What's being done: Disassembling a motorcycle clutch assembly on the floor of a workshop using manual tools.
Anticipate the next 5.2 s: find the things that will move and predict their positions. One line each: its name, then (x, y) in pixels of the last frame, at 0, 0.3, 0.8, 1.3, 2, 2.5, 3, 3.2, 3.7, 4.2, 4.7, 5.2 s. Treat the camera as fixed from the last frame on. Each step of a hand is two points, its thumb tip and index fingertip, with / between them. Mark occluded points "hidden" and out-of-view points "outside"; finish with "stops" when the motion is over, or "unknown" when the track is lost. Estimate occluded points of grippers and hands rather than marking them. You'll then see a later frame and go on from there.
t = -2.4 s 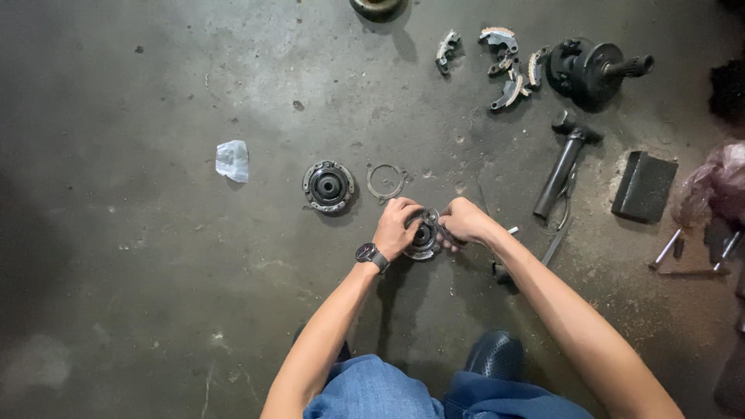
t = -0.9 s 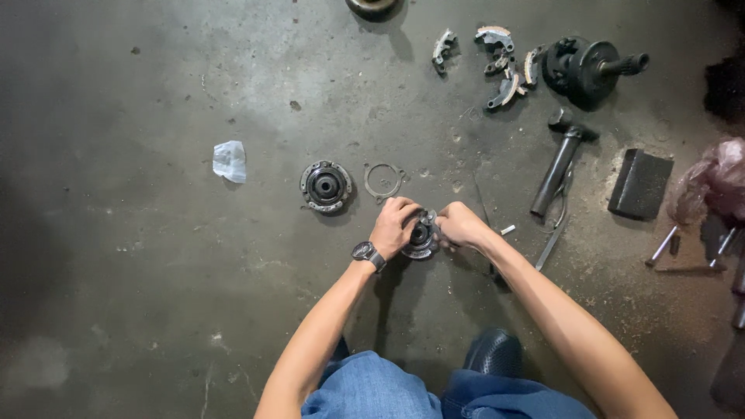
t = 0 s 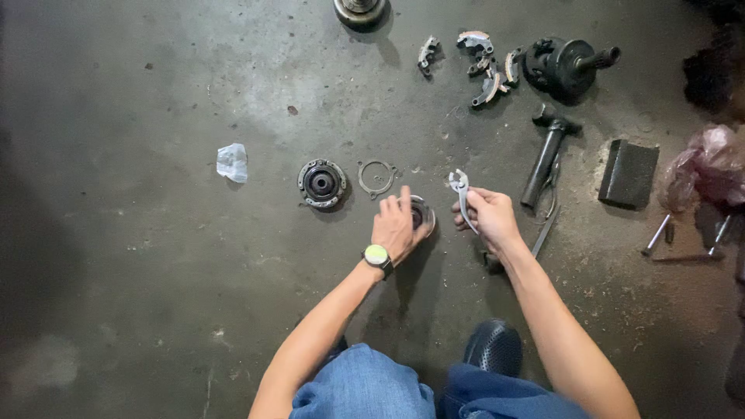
slip-joint pliers: (462, 198) (499, 183) (472, 189) (447, 198) (446, 197) (463, 197) (446, 216) stops
left hand: (422, 235)/(411, 192) (373, 185)/(370, 181) (378, 178)/(380, 171) (418, 208)/(421, 203) (421, 217)/(423, 210) (414, 195)/(412, 192) (415, 188)/(412, 189) (417, 189)/(414, 189) (416, 188)/(414, 188) (416, 191)/(415, 189) (415, 201)/(416, 193) (418, 190)/(414, 190)
right hand: (469, 192)/(457, 191) (493, 170)/(494, 167) (461, 195)/(455, 198) (434, 210)/(432, 200) (435, 213)/(432, 217) (448, 205)/(445, 216) (447, 211)/(436, 223) (445, 212)/(436, 224) (446, 213)/(435, 223) (446, 214)/(436, 226) (446, 211)/(442, 205) (447, 208)/(439, 203)

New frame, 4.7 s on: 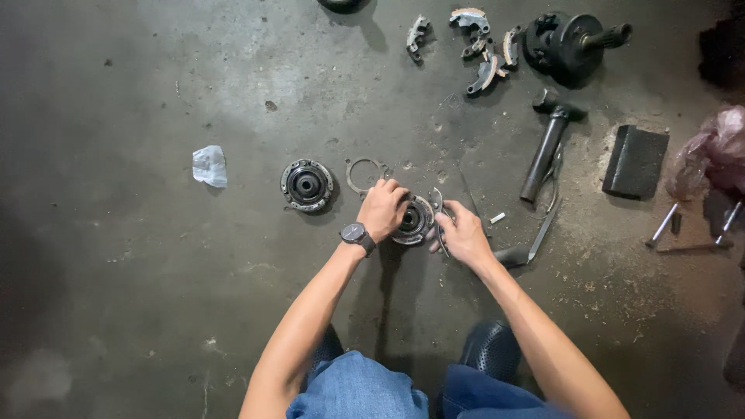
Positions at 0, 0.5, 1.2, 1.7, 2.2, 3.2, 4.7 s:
slip-joint pliers: (440, 216) (436, 212) (438, 211) (437, 213) (437, 214) (424, 214) (424, 214)
right hand: (439, 213)/(435, 205) (440, 208)/(432, 202) (443, 209)/(436, 203) (442, 211)/(434, 203) (440, 211)/(432, 205) (426, 202)/(419, 210) (429, 203)/(422, 210)

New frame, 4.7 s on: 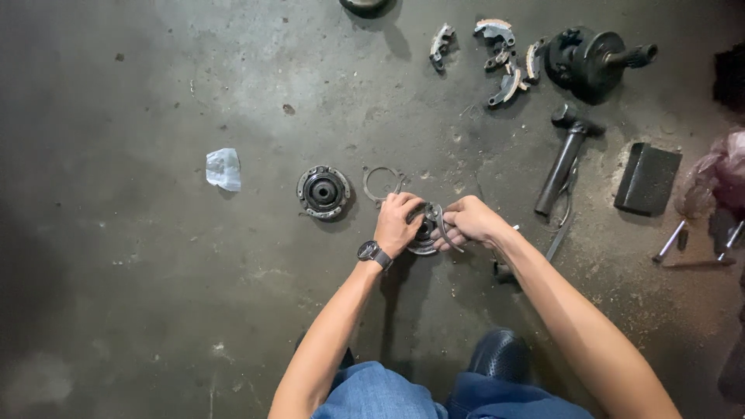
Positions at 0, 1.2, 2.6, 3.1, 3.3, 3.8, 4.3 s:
slip-joint pliers: (441, 225) (440, 225) (471, 200) (473, 196) (459, 204) (449, 213) (454, 212)
left hand: (422, 216)/(423, 203) (419, 216)/(421, 202) (383, 178)/(386, 176) (408, 206)/(411, 196) (419, 219)/(420, 208) (423, 227)/(430, 218) (428, 227)/(433, 223)
right hand: (447, 215)/(439, 221) (439, 218)/(435, 229) (481, 195)/(467, 190) (477, 195)/(466, 190) (453, 212)/(449, 213) (444, 225)/(440, 225) (448, 224)/(445, 228)

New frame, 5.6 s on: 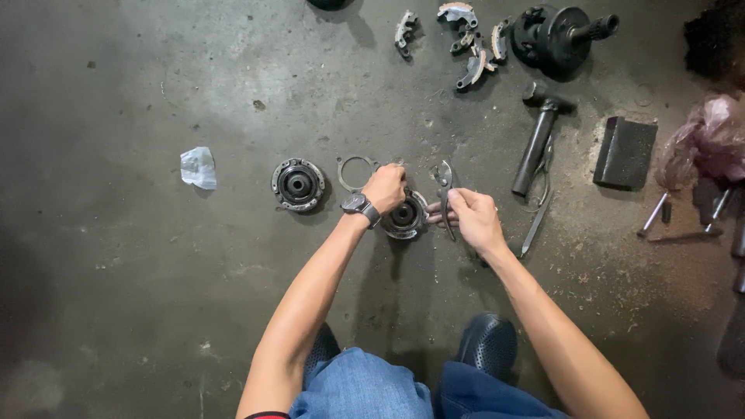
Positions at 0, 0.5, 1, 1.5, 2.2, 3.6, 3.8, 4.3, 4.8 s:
slip-joint pliers: (445, 196) (444, 197) (431, 209) (426, 214) stops
left hand: (403, 183)/(400, 181) (404, 185)/(402, 182) (404, 200)/(403, 188) stops
right hand: (453, 191)/(438, 199) (450, 194)/(436, 199) (436, 202)/(429, 200) (429, 198)/(423, 208) (424, 200)/(419, 210) stops

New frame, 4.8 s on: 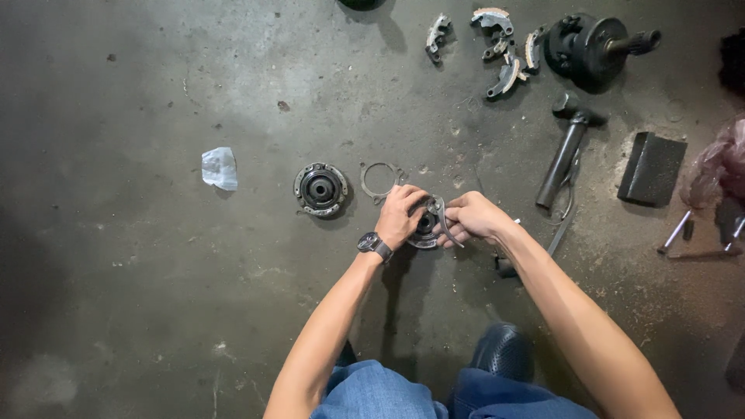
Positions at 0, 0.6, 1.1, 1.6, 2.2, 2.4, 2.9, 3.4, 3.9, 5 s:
clutch assembly with light-edged shoes: (424, 223) (422, 223) (424, 222) (424, 223) (426, 225) (428, 227) (426, 223) (524, 116) outside outside
slip-joint pliers: (442, 219) (441, 219) (443, 218) (444, 218) (481, 200) (482, 177) stops
left hand: (423, 210)/(426, 195) (422, 208)/(425, 195) (423, 209)/(426, 195) (423, 208)/(427, 194) (423, 221)/(415, 194) (409, 235)/(402, 214) (391, 161)/(394, 130) (393, 98)/(384, 43) (392, 112)/(391, 52) (397, 114)/(389, 47)
right hand: (448, 210)/(440, 218) (446, 210)/(439, 216) (446, 209)/(441, 222) (444, 210)/(443, 223) (477, 198)/(470, 201) (474, 203)/(482, 178) (425, 250)/(427, 198) (508, 150)/(548, 88) outside outside

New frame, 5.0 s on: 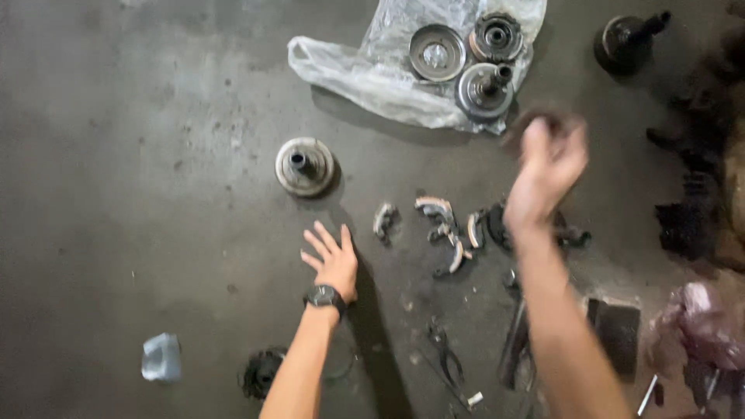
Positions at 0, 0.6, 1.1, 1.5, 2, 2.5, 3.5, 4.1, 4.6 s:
dark round clutch assembly: (265, 372) (265, 372) (271, 371) outside (366, 417) (369, 408) outside (366, 417) (369, 415)
metal-handled hammer: (514, 332) (514, 332) (514, 332) (514, 332) (517, 322) (529, 305) outside outside outside
left hand: (350, 289)/(340, 227) (353, 343)/(354, 327) (284, 396)/(254, 348) outside outside/(325, 404) outside/(340, 397) outside/(348, 418) outside/(348, 412) (370, 382)/(358, 362)
right hand: (531, 128)/(537, 115) (405, 405)/(407, 386) outside (408, 411)/(409, 402) (495, 363)/(513, 355) (509, 337)/(515, 339) outside outside outside

